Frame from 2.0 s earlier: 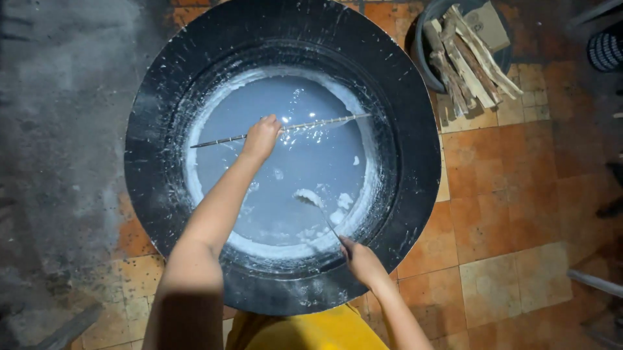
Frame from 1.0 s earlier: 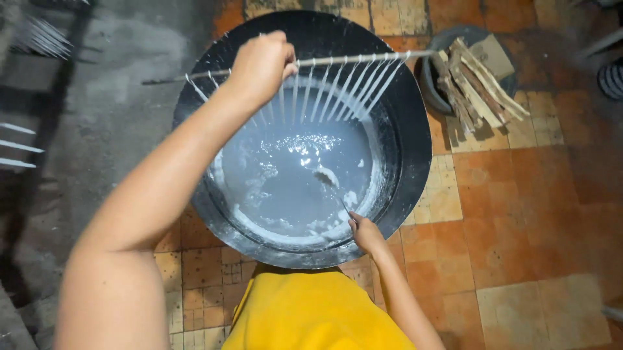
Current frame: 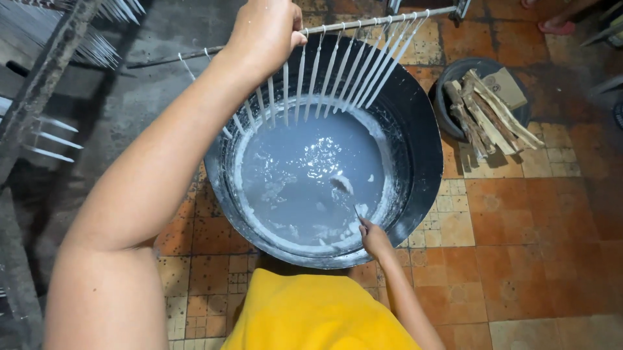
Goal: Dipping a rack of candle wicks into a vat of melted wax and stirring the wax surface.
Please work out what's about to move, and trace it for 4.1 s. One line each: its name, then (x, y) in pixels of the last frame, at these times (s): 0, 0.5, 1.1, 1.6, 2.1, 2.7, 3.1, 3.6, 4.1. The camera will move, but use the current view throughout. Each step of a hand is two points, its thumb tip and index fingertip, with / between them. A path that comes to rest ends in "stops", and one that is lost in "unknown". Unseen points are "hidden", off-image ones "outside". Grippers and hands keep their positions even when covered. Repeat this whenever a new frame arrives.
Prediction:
wooden rod with hanging candles: (304, 32) (304, 25) (299, 38) (306, 49) (310, 91) (313, 151) (313, 157) (311, 143) (320, 94)
wax-coated metal spoon: (351, 202) (358, 144) (306, 179) (356, 135) (353, 197) (340, 199) (342, 202) (342, 200) (349, 203)
left hand: (302, 38)/(288, 39) (302, 34)/(291, 29) (297, 46)/(287, 43) (304, 57)/(297, 53) (309, 95)/(305, 93) (310, 154)/(307, 154) (309, 161)/(308, 159) (309, 146)/(305, 146) (319, 101)/(309, 100)
right hand: (362, 226)/(360, 218) (358, 157)/(356, 157) (315, 184)/(309, 180) (368, 152)/(360, 146) (370, 208)/(370, 213) (370, 218)/(351, 210) (372, 225)/(353, 214) (372, 229)/(356, 216) (365, 227)/(361, 219)

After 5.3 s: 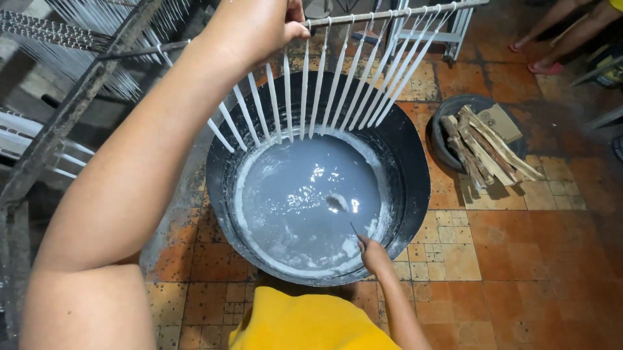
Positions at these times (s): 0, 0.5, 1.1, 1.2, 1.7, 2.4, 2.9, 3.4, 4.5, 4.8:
wooden rod with hanging candles: (310, 23) (301, 53) (279, 68) (278, 73) (292, 81) (307, 123) (308, 172) (309, 174) (306, 72) (301, 18)
wax-coated metal spoon: (349, 220) (354, 191) (315, 165) (300, 178) (326, 160) (346, 214) (348, 216) (345, 216) (337, 227) (341, 225)
left hand: (305, 35)/(294, 29) (299, 62)/(291, 59) (277, 75)/(270, 75) (277, 79)/(270, 77) (289, 87)/(283, 86) (305, 126)/(301, 125) (307, 174)/(304, 174) (307, 177)/(305, 177) (310, 76)/(300, 77) (306, 28)/(293, 26)
right hand: (360, 242)/(360, 236) (364, 210)/(361, 214) (323, 187)/(319, 180) (314, 195)/(309, 186) (341, 179)/(334, 171) (363, 227)/(362, 230) (373, 235)/(356, 225) (372, 236)/(355, 227) (353, 242)/(347, 240) (354, 243)/(350, 239)

